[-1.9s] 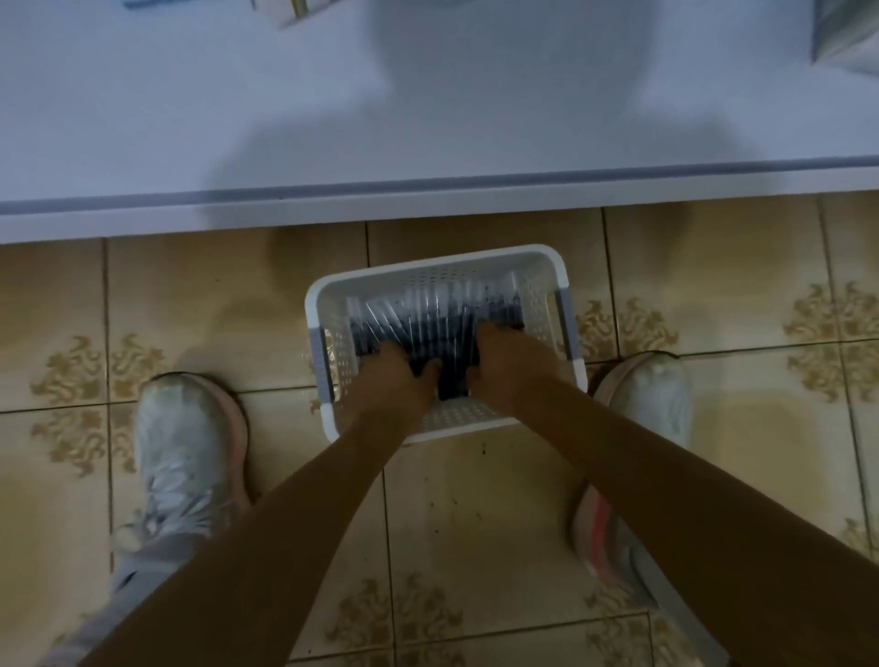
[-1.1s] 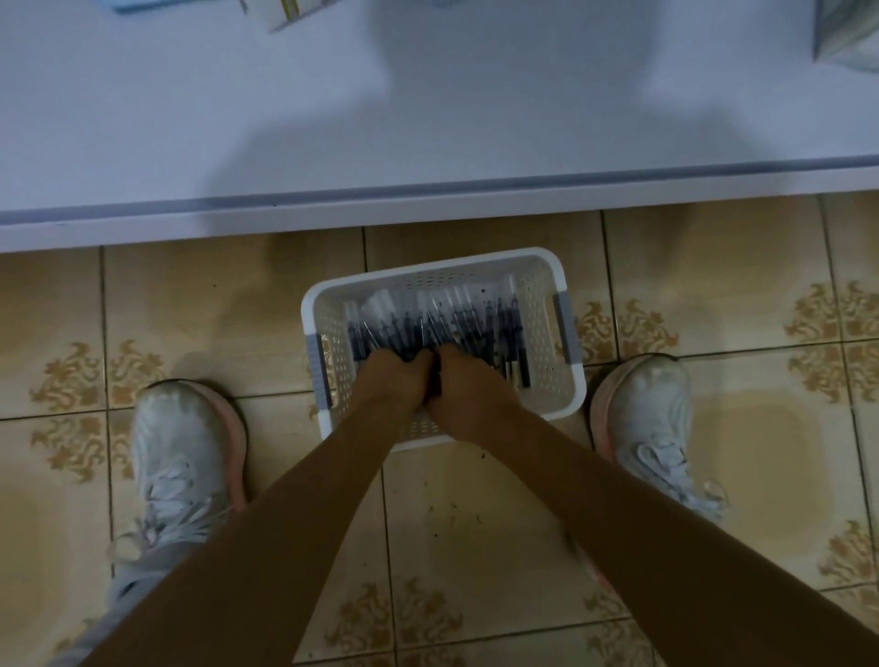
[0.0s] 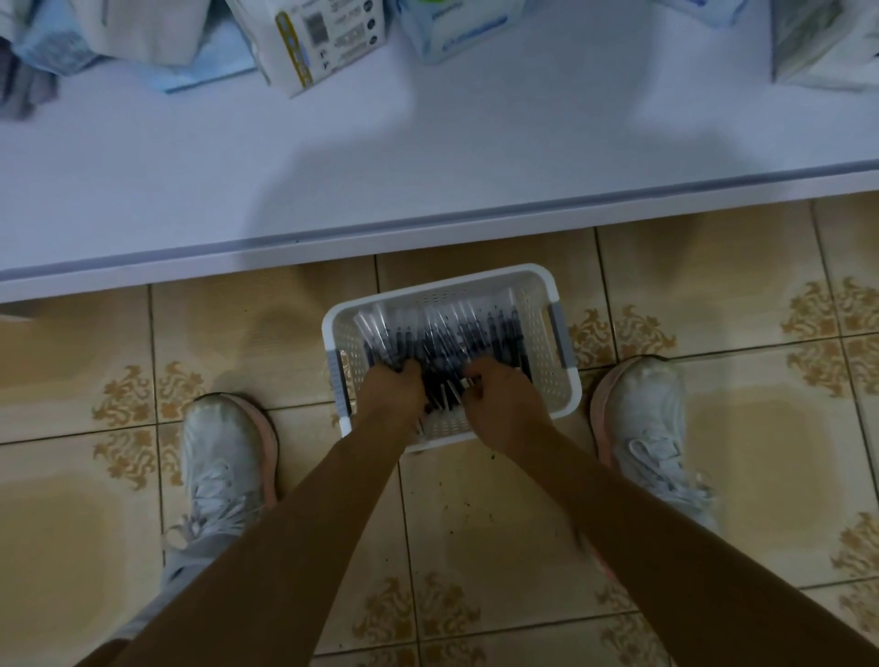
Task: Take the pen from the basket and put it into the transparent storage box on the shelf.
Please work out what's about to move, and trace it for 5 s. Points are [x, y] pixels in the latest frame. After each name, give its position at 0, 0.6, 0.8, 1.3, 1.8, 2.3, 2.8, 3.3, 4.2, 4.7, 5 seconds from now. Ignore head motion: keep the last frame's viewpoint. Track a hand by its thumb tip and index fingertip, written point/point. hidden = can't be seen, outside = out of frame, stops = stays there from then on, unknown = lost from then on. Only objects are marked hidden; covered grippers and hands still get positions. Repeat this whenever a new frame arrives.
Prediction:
bunch of black pens: [387, 355] [445, 332] [495, 283] hidden hidden hidden hidden hidden hidden hidden hidden
black pen with clear cap: hidden [502, 308] [613, 248] hidden hidden hidden hidden hidden hidden hidden hidden
left hand: [411, 362]/[422, 381] [488, 329]/[512, 324] [587, 241]/[623, 269] unknown
right hand: [468, 380]/[464, 365] [491, 308]/[487, 325] [578, 203]/[577, 231] unknown

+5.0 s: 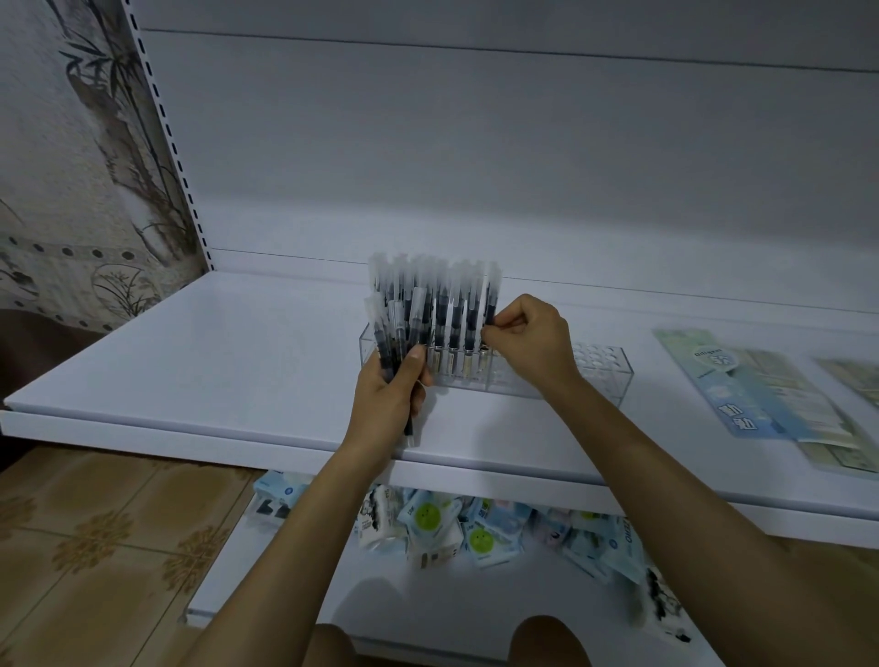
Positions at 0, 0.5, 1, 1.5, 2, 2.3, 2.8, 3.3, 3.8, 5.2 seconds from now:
bunch of black pens: [398, 349] [397, 350] [399, 351] [401, 354] [359, 367] [355, 360] [361, 368] [353, 365] [357, 365] [366, 364]
black pen with clear cap: hidden hidden hidden hidden hidden hidden [364, 353] [397, 303] [520, 284] [524, 277]
left hand: [416, 345]/[422, 370] [415, 346]/[422, 372] [418, 346]/[424, 375] [421, 345]/[435, 352] [359, 338]/[382, 344] [369, 342]/[385, 333] [345, 334]/[389, 337] [377, 337]/[394, 340] [375, 340]/[384, 337] [384, 339]/[394, 330]
right hand: [489, 331]/[496, 326] [485, 328]/[495, 323] [485, 331]/[494, 324] [507, 311]/[512, 294] [379, 421]/[392, 414] [370, 398]/[385, 399] [377, 379]/[379, 389] [413, 356]/[393, 350] [490, 299]/[471, 316] [504, 273]/[513, 281]

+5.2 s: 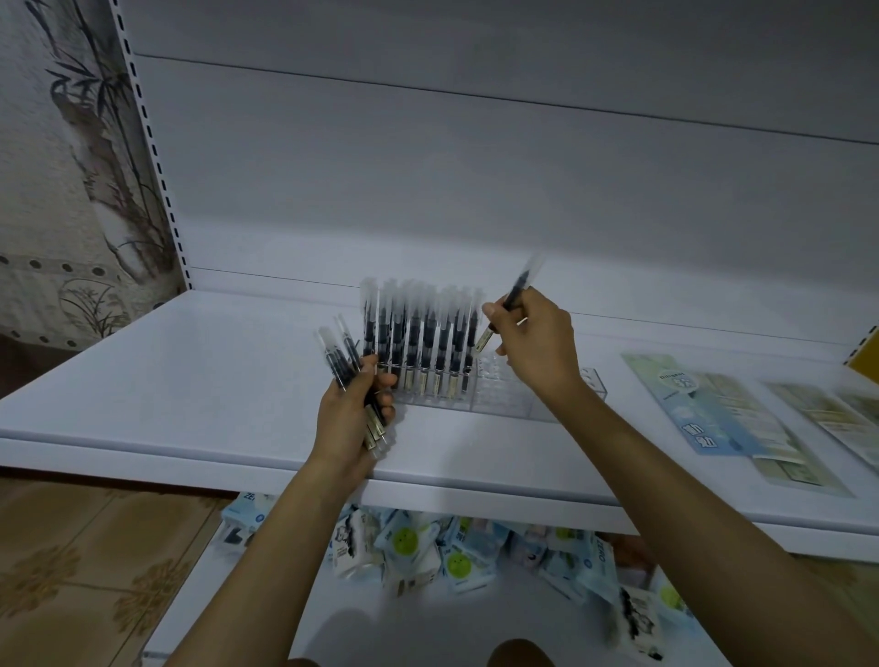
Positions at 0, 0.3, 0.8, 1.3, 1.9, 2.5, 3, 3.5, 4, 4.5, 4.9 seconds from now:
bunch of black pens: [354, 385] [354, 386] [353, 387] [354, 386] [352, 386] [354, 386] [355, 384] [369, 372] [393, 382] [379, 376] [369, 372]
black pen with clear cap: [507, 304] [488, 325] [481, 338] [478, 339] [475, 342] [471, 347] [471, 344] [471, 344] hidden hidden hidden
black pen with clear cap: hidden hidden hidden hidden hidden hidden hidden hidden [417, 362] [424, 363] [534, 285]
left hand: [373, 361]/[382, 353] [372, 361]/[382, 353] [373, 363]/[381, 354] [372, 362]/[380, 354] [372, 363]/[380, 353] [373, 364]/[380, 354] [352, 348]/[382, 356] [388, 361]/[398, 383] [411, 372]/[428, 379] [398, 372]/[413, 370] [391, 364]/[402, 374]
right hand: [488, 300]/[496, 307] [467, 329]/[489, 335] [460, 344]/[492, 358] [456, 348]/[494, 359] [457, 357]/[494, 366] [473, 306]/[492, 319] [462, 309]/[500, 329] [401, 374]/[406, 376] [412, 361]/[422, 367] [422, 354]/[431, 350] [530, 284]/[540, 262]

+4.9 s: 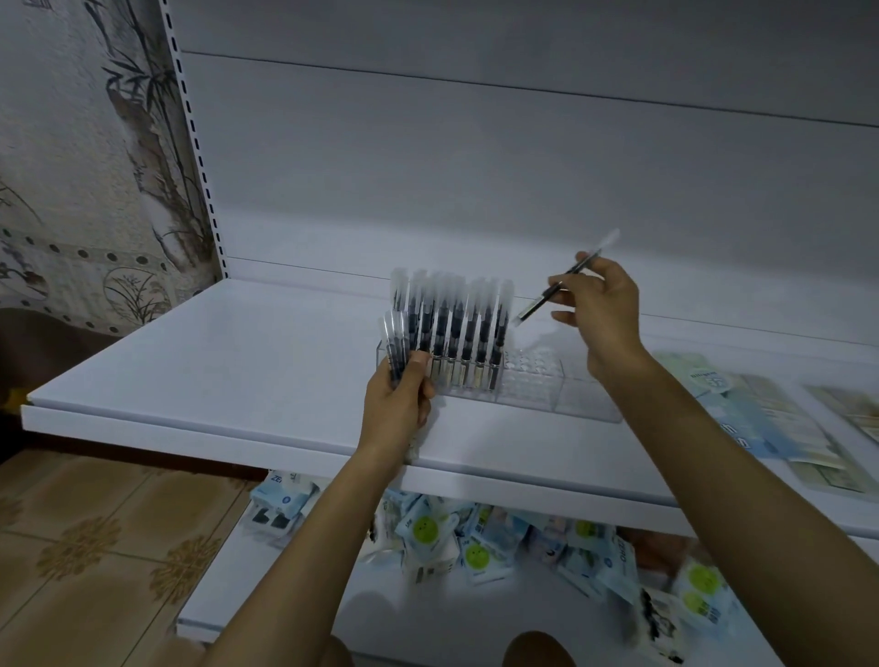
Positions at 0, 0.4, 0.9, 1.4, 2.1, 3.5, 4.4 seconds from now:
black pen with clear cap: [564, 278] [540, 299] [529, 311] [513, 333] [521, 320] [520, 334] [519, 339]
right hand: [561, 277]/[571, 255] [539, 302]/[549, 274] [533, 310]/[535, 272] [509, 328]/[507, 307] [516, 317]/[510, 310] [516, 322]/[517, 308] [428, 324]/[420, 289]

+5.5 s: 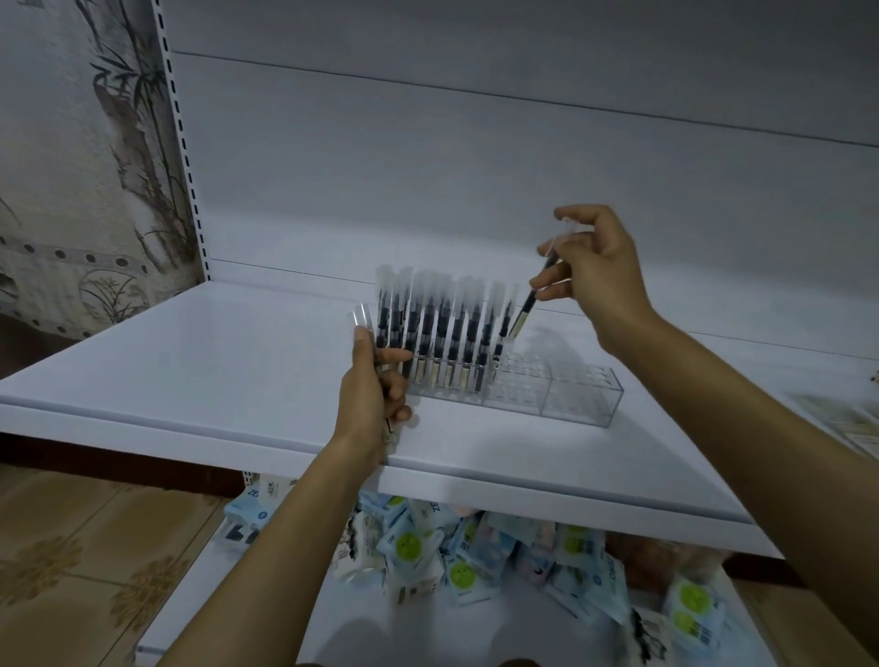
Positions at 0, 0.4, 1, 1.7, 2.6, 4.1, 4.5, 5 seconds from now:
bunch of black pens: [374, 364] [379, 367] [378, 366] [376, 366] [377, 364] [389, 366] [394, 366] [422, 352]
black pen with clear cap: [538, 286] [523, 304] [508, 330] [505, 321] [504, 335] [501, 338] [501, 337] hidden
left hand: [362, 327]/[412, 355] [366, 331]/[416, 357] [366, 333]/[415, 357] [365, 333]/[415, 358] [367, 332]/[416, 357] [389, 347]/[410, 366] [396, 344]/[414, 364] [428, 359]/[430, 386]
right hand: [567, 246]/[556, 213] [538, 262]/[530, 243] [519, 287]/[508, 266] [512, 283]/[518, 267] [499, 317]/[521, 285] [503, 332]/[512, 318] [504, 325]/[514, 311] [441, 323]/[448, 352]

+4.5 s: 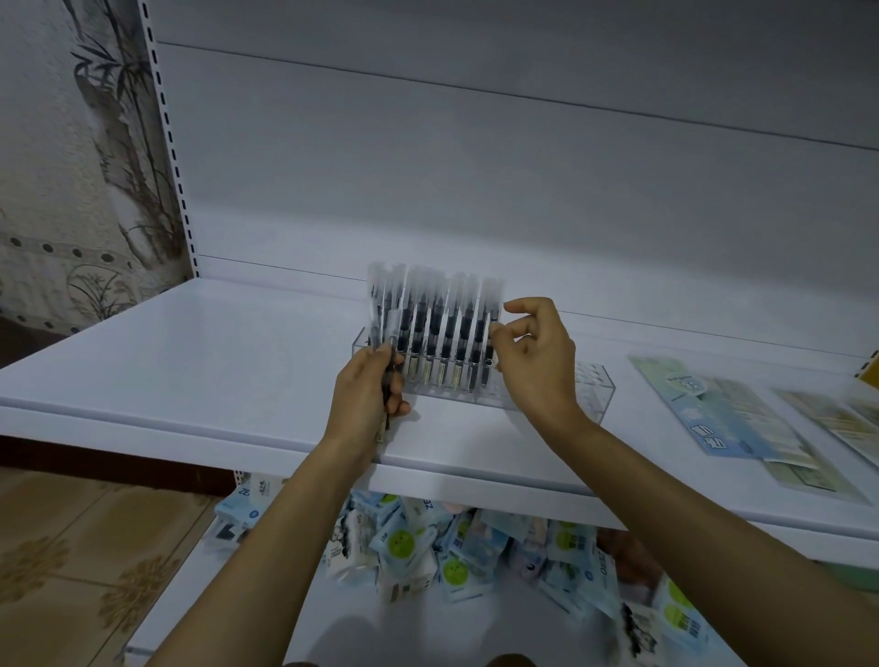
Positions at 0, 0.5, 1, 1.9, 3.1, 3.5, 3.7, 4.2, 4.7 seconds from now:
bunch of black pens: [385, 363] [412, 350] hidden hidden hidden hidden hidden hidden hidden
black pen with clear cap: hidden [433, 345] [454, 348] [528, 314] [503, 330] stops
black pen with clear cap: hidden hidden [411, 347] [352, 370] [388, 375] [460, 370] [462, 369] [549, 346] [551, 301]
left hand: [386, 342]/[405, 361] [418, 357]/[421, 383] [418, 357]/[428, 377] [328, 334]/[374, 342] [383, 345]/[405, 351] [469, 384]/[483, 378] [457, 382]/[449, 390] [391, 375]/[356, 314] [389, 372]/[376, 326]
right hand: [495, 322]/[505, 308] [432, 321]/[439, 349] [443, 344]/[463, 319] [524, 314]/[527, 278] [503, 340]/[518, 331] [457, 351]/[459, 364] [476, 346]/[469, 357] [572, 319]/[560, 325] [548, 294]/[566, 264]

